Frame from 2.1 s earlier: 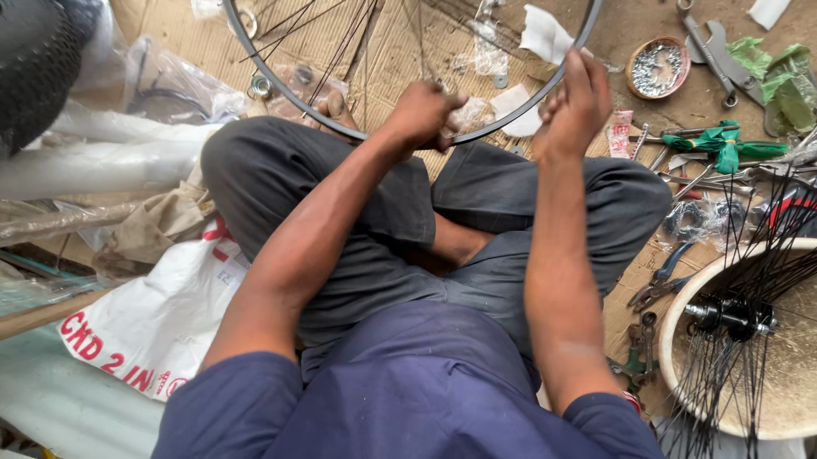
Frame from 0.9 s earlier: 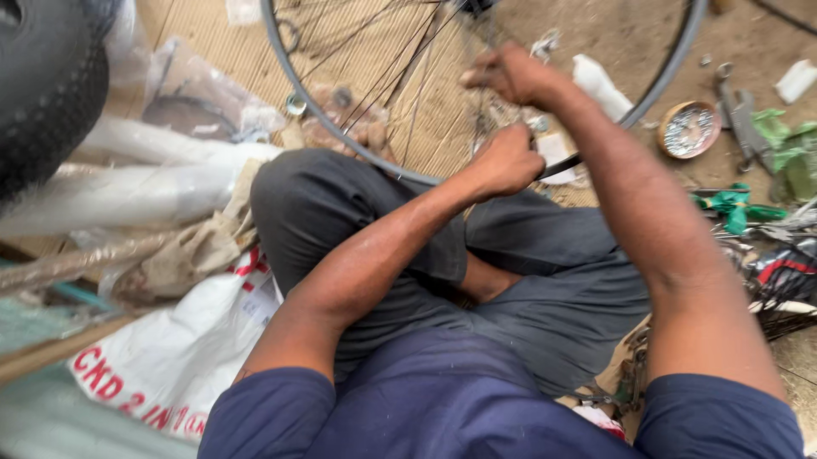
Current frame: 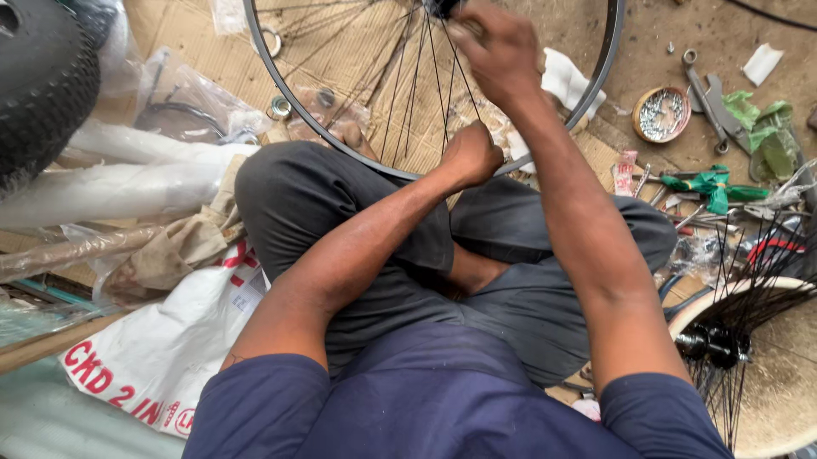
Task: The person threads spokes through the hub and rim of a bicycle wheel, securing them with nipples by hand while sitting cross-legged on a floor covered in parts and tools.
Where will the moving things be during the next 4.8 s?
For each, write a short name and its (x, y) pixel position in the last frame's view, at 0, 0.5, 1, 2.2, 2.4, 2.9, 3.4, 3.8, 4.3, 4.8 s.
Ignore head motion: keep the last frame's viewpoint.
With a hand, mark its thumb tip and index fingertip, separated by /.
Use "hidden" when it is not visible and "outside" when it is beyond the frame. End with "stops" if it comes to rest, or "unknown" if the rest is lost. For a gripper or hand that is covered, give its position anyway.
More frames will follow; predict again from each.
bicycle wheel with dark rim and spokes: (431, 66) (461, 68) (435, 88) (437, 106) (435, 106) (436, 106) (438, 109) (439, 105) (433, 99) (433, 96)
left hand: (494, 149)/(481, 147) (514, 138)/(510, 146) (511, 144)/(501, 142) (517, 144)/(509, 141) (517, 141)/(510, 137) (515, 142)/(506, 139) (517, 142)/(509, 143) (520, 150)/(503, 142) (525, 154)/(510, 159) (523, 151)/(503, 159)
right hand: (454, 33)/(460, 21) (522, 82)/(522, 59) (576, 174)/(576, 158) (516, 175)/(525, 174) (506, 177)/(513, 178) (513, 172)/(524, 173) (513, 172)/(519, 174) (517, 172)/(526, 173) stops

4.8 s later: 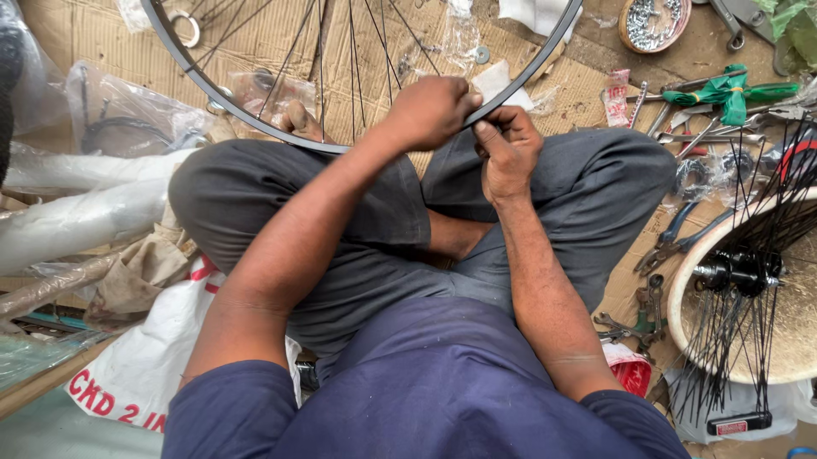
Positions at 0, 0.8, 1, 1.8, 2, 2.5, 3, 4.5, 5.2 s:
bicycle wheel with dark rim and spokes: (360, 56) (372, 59) (370, 58) (382, 58) (374, 58) (362, 52) (379, 21) (375, 16) (379, 83)
left hand: (476, 97)/(458, 110) (478, 103)/(469, 106) (479, 99)/(460, 109) (487, 94)/(467, 109) (482, 93)/(462, 106) (465, 111)/(442, 119) (374, 101)/(373, 104) (439, 6)/(427, 14) (447, 142)/(435, 159)
right hand: (479, 122)/(485, 120) (482, 122)/(489, 123) (482, 121)/(487, 123) (484, 115)/(492, 117) (482, 117)/(489, 118) (461, 151)/(464, 145) outside (501, 107)/(489, 108) (518, 184)/(503, 168)

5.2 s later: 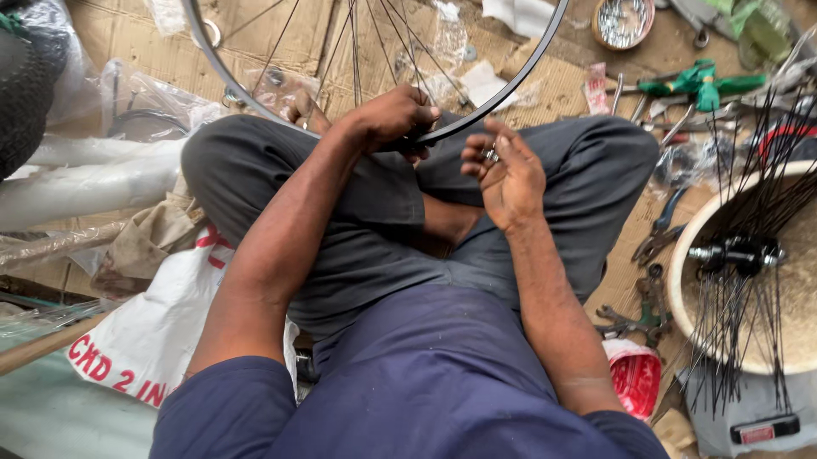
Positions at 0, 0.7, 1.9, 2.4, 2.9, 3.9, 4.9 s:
bicycle wheel with dark rim and spokes: (377, 56) (370, 47) (352, 50) (355, 52) (351, 48) (348, 30) (349, 36)
left hand: (438, 109)/(429, 127) (460, 65)/(450, 70) (460, 53)/(452, 56) (459, 56)/(449, 61) (457, 81)/(448, 81) (459, 74)/(453, 82) (460, 70)/(452, 79)
right hand: (505, 141)/(489, 128) (498, 69)/(499, 73) (463, 95)/(475, 91) (464, 93)/(474, 90) (457, 101)/(467, 97) (458, 96)/(464, 95) (462, 89)/(468, 89)

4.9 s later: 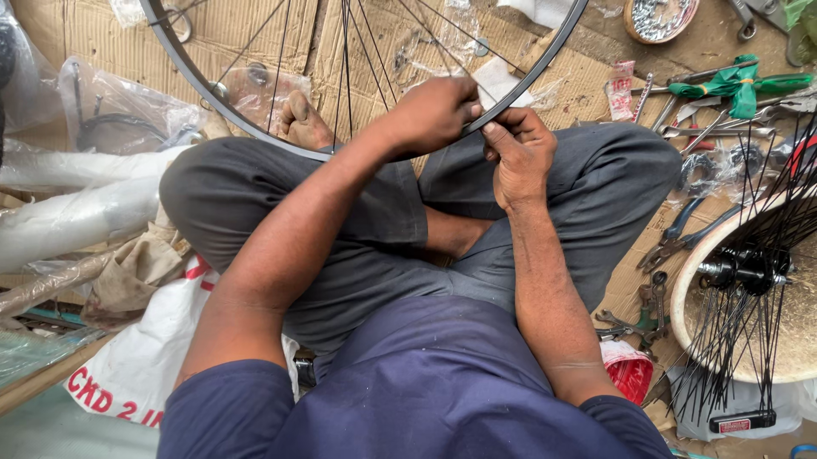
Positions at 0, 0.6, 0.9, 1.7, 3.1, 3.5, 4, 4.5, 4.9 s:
bicycle wheel with dark rim and spokes: (361, 59) (363, 67) (350, 67) (370, 77) (369, 70) (372, 70) (375, 70) (395, 64) (388, 75)
left hand: (486, 101)/(475, 105) (478, 59)/(464, 80) (472, 108)/(454, 119) (444, 116)/(435, 129) (466, 92)/(457, 92) (467, 91)/(457, 93) (470, 103)/(448, 98) (472, 105)/(464, 114) (455, 81)/(446, 82)
right hand: (487, 122)/(493, 122) (489, 126)/(493, 124) (504, 127)/(510, 116) (565, 122)/(559, 106) (466, 129)/(478, 132) (463, 126)/(475, 131) (469, 124)/(484, 122) (473, 124)/(484, 119) (478, 127)/(491, 126)

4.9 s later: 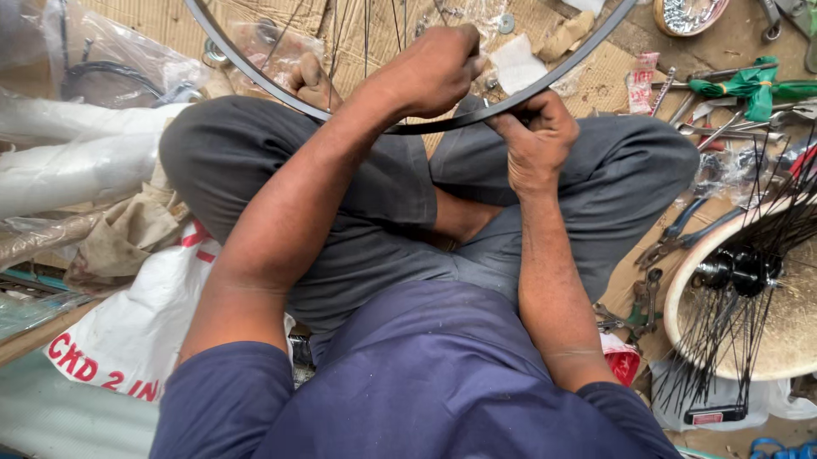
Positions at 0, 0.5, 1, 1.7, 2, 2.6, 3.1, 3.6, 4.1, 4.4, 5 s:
bicycle wheel with dark rim and spokes: (408, 48) (403, 39) (401, 43) (395, 39) (392, 39) (391, 32) (401, 33) (396, 26) (381, 17) (397, 17) outside
left hand: (479, 61)/(467, 61) (492, 88)/(484, 101) (491, 87)/(486, 99) (491, 84)/(485, 98) (489, 79)/(485, 89) (500, 77)/(473, 91) (494, 87)/(482, 93) (499, 82)/(468, 96) (482, 66)/(467, 64) (486, 88)/(478, 88) (497, 85)/(474, 92)
right hand: (499, 112)/(514, 113) (484, 112)/(510, 113) (484, 116)/(495, 119) (483, 113)/(490, 112) (490, 107)/(499, 109) (486, 111)/(500, 110) (494, 112)/(504, 110) (493, 112)/(500, 109) (489, 102)/(500, 106) (495, 102)/(508, 102) (491, 113)/(503, 109)

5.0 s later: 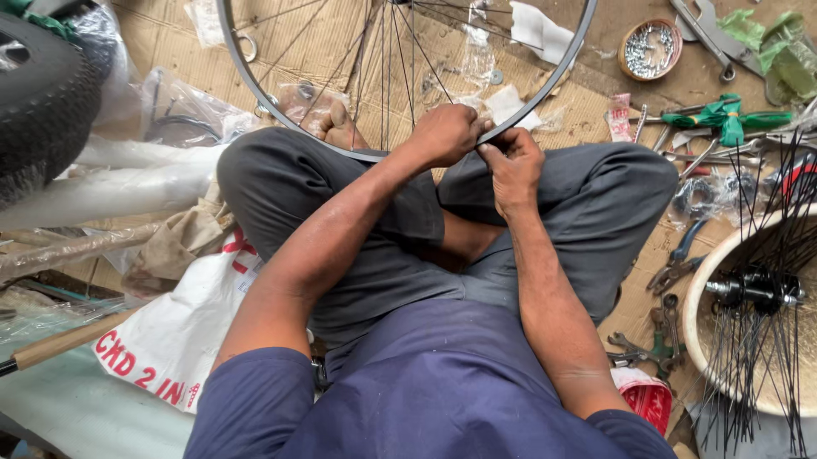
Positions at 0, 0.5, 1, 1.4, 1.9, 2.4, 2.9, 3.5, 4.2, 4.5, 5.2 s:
bicycle wheel with dark rim and spokes: (403, 57) (408, 43) (405, 33) (414, 37) (391, 41) (419, 34) (396, 10) (398, 14) (415, 17) (410, 25) (409, 34)
left hand: (486, 122)/(469, 131) (484, 131)/(480, 136) (488, 127)/(473, 130) (487, 130)/(468, 140) (477, 136)/(458, 137) (411, 145)/(407, 139) (436, 17)/(419, 15) (425, 41)/(415, 39) (431, 51)/(423, 48) (429, 55)/(421, 50) (449, 52)/(434, 51)
right hand: (482, 144)/(492, 140) (489, 146)/(497, 142) (489, 148)/(497, 146) (492, 147)/(500, 145) (479, 155)/(482, 159) (478, 21)/outside (442, 69)/(454, 65) outside outside (483, 29)/(460, 39) (460, 72)/(472, 85)

